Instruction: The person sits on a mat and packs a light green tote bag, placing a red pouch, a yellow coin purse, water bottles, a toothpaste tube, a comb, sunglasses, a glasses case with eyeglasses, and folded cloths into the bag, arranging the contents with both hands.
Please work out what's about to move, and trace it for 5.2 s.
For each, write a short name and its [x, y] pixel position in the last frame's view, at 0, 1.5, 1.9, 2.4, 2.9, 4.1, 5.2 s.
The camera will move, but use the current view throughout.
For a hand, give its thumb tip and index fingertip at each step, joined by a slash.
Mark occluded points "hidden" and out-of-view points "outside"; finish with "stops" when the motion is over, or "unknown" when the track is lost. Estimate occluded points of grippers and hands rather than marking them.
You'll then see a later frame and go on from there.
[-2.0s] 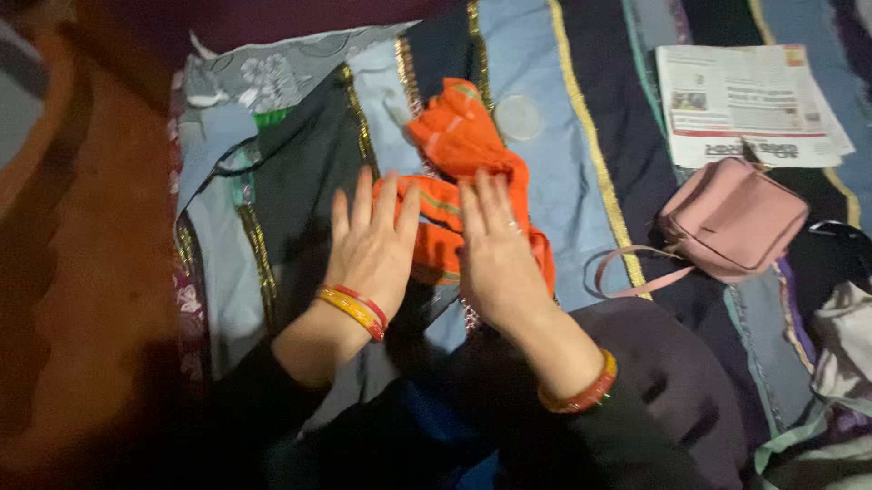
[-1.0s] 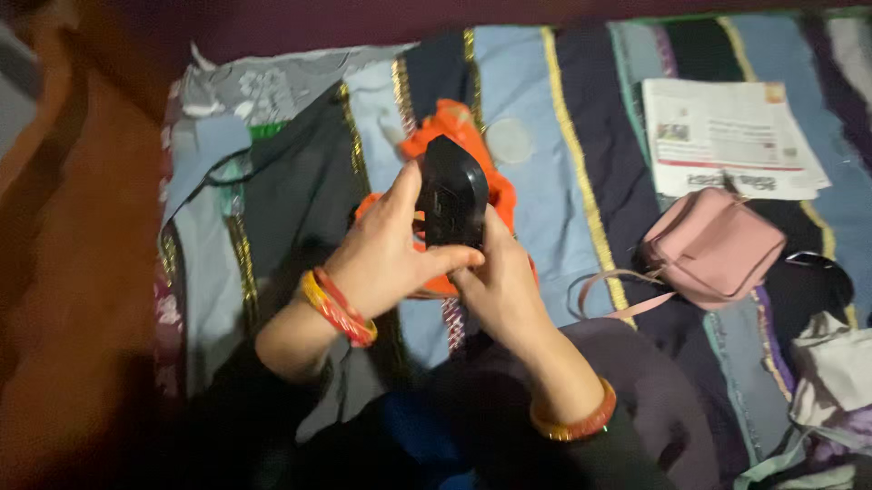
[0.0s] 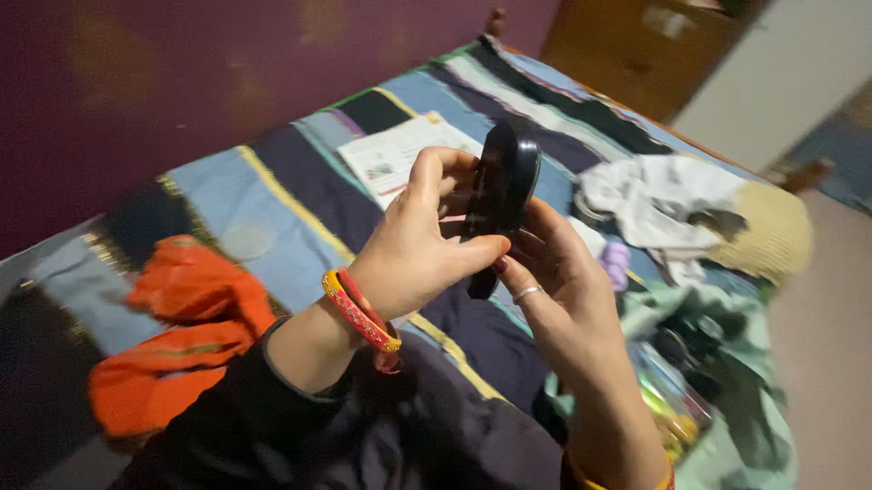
black glasses case: [501, 201] [711, 321] [700, 320] [714, 318] [715, 318] [694, 307] [666, 298]
left hand: [504, 241]/[479, 165] [628, 351]/[653, 319] [639, 346]/[654, 320] [643, 341]/[671, 320] [642, 342]/[671, 320] [613, 300]/[625, 284] [602, 255]/[591, 247]
right hand: [498, 263]/[513, 196] [682, 351]/[680, 339] [653, 352]/[665, 340] [661, 359]/[672, 339] [663, 359]/[671, 338] [669, 357]/[680, 325] [635, 367]/[673, 313]

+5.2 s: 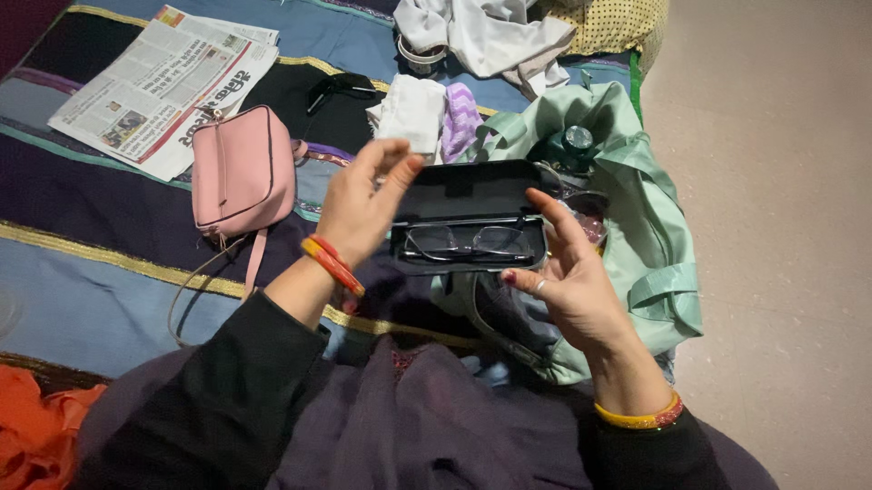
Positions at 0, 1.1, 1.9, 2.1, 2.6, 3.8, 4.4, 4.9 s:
black glasses case: [470, 220] [393, 249] [327, 245] stops
thin-framed eyeglasses: [466, 244] [421, 172] [401, 154] [427, 149] [449, 195] stops
left hand: [418, 163]/[407, 154] [411, 181]/[414, 171] [411, 171]/[408, 169] [414, 194]/[424, 178] [429, 198]/[433, 162] [388, 137]/[394, 141] [393, 145]/[396, 141] [386, 144]/[403, 142]
right hand: [505, 282]/[528, 192] [424, 271]/[440, 216] [445, 243]/[448, 213] [494, 206]/[496, 168] [494, 201]/[489, 183] [503, 195]/[500, 185] [528, 176]/[516, 171] [542, 169]/[517, 174]

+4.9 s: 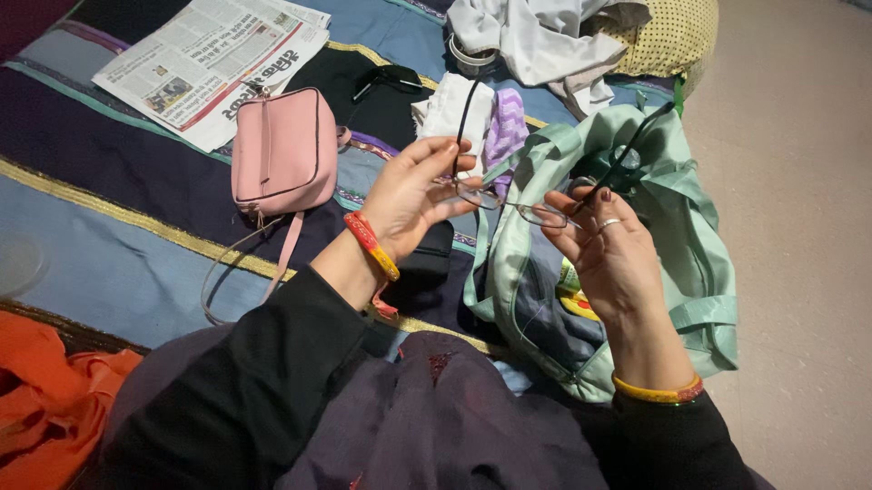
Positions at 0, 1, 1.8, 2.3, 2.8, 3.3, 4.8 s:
black glasses case: [425, 255] [425, 255] [425, 255] [425, 255] [425, 255] [425, 255] [394, 250]
thin-framed eyeglasses: [507, 203] [508, 204] [501, 203] [494, 201] [452, 214] [414, 248] [408, 258]
left hand: [449, 148]/[465, 147] [474, 185]/[476, 180] [462, 156]/[481, 169] [458, 194]/[466, 175] [401, 212]/[405, 188] [377, 236]/[378, 234] [370, 231]/[366, 223]
right hand: [607, 192]/[579, 193] [600, 193]/[572, 194] [554, 214]/[548, 203] [533, 227]/[545, 190] [487, 236]/[490, 214] [448, 264]/[444, 249] [437, 287]/[463, 234]

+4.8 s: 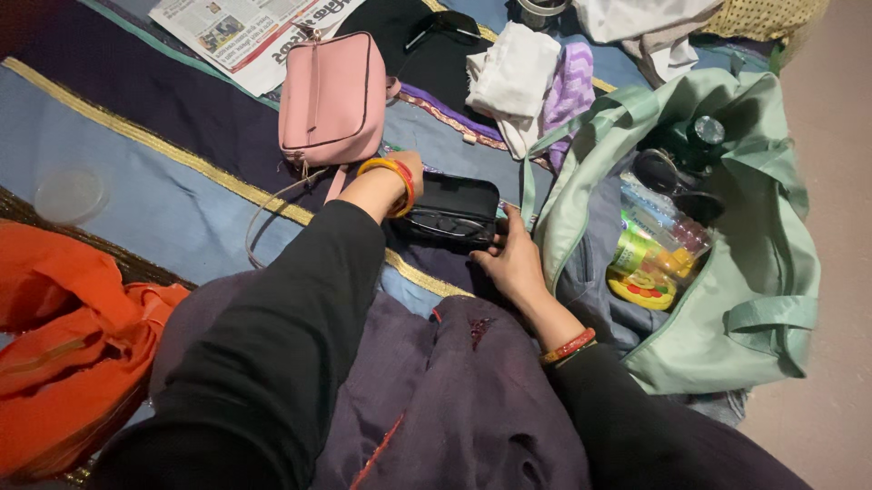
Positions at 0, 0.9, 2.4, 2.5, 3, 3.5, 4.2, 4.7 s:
black glasses case: [447, 214] [557, 130] [681, 139] [675, 140] [662, 143] [636, 130] [599, 135] [721, 202]
thin-framed eyeglasses: [447, 225] [516, 160] hidden hidden hidden hidden hidden hidden
left hand: [407, 194]/[403, 185] [475, 117]/[482, 80] [548, 162]/[575, 106] [548, 162]/[574, 108] [549, 162]/[573, 111] [532, 152]/[564, 84] [509, 118]/[504, 87] [578, 174]/[568, 148]
right hand: [475, 257]/[507, 204] [566, 198]/[608, 124] [589, 174]/[623, 130] [589, 174]/[622, 131] [585, 173]/[624, 131] [603, 167]/[641, 116] [589, 178]/[653, 119] [714, 237]/[755, 178]

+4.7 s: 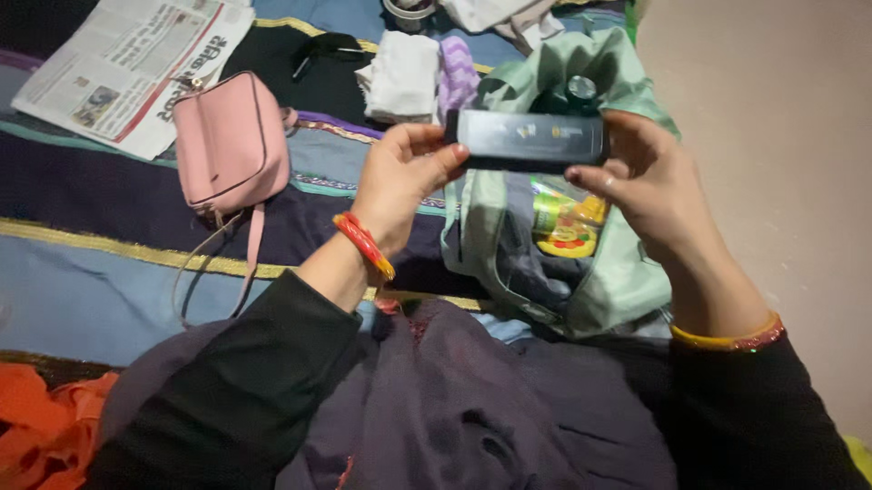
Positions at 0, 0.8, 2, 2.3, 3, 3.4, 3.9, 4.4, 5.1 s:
black glasses case: [526, 140] [541, 208] [568, 252] [561, 252] [545, 244] stops
left hand: [454, 152]/[443, 132] [545, 258]/[538, 228] [514, 269]/[516, 269] [508, 270]/[509, 270] [512, 265]/[517, 260] [507, 265]/[520, 254] [505, 244]/[512, 223] [421, 219]/[422, 182] [381, 175]/[377, 151]
right hand: [581, 175]/[602, 118] [578, 242]/[581, 215] [605, 277]/[611, 231] [598, 276]/[604, 231] [587, 256]/[599, 216] [576, 251]/[592, 193] [559, 252]/[575, 186] [507, 261]/[519, 195] [406, 143]/[396, 93]

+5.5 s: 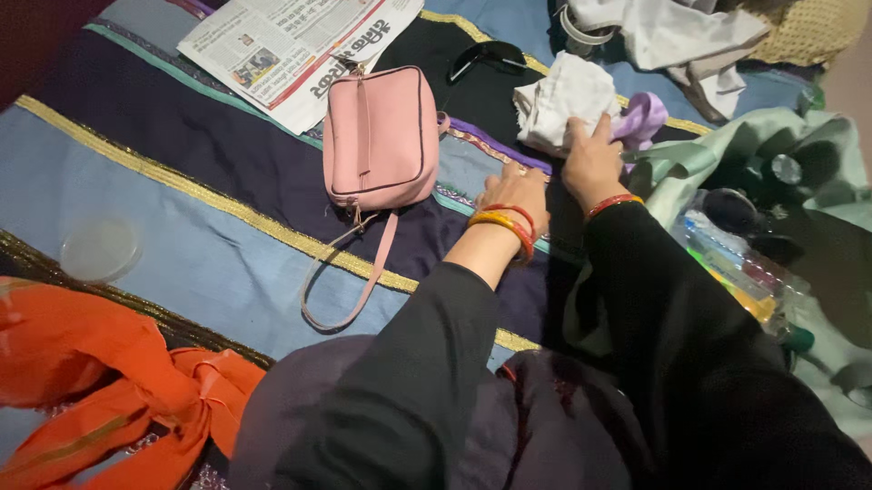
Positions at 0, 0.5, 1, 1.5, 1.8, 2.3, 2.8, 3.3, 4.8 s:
purple zigzag cloth: [638, 122] [597, 161] [556, 192] [542, 212] [578, 169] [578, 189] [602, 279] [563, 196] [472, 271]
white cloth with orange trim: [565, 103] [548, 103] [505, 118] [458, 164] stops
left hand: [543, 216]/[534, 180] [538, 172]/[491, 146] [476, 130]/[461, 114] [517, 163]/[507, 136] [569, 159]/[534, 184] [585, 136]/[571, 131] [645, 178]/[663, 145] [545, 64]/[552, 46] [386, 245]/[379, 230]
right hand: [572, 153]/[572, 122] [538, 163]/[536, 147] [503, 216]/[516, 176] [546, 205]/[578, 173] [555, 204]/[577, 164] [609, 205]/[655, 171] [682, 188]/[681, 162] [714, 242]/[709, 209] [552, 316]/[535, 307]

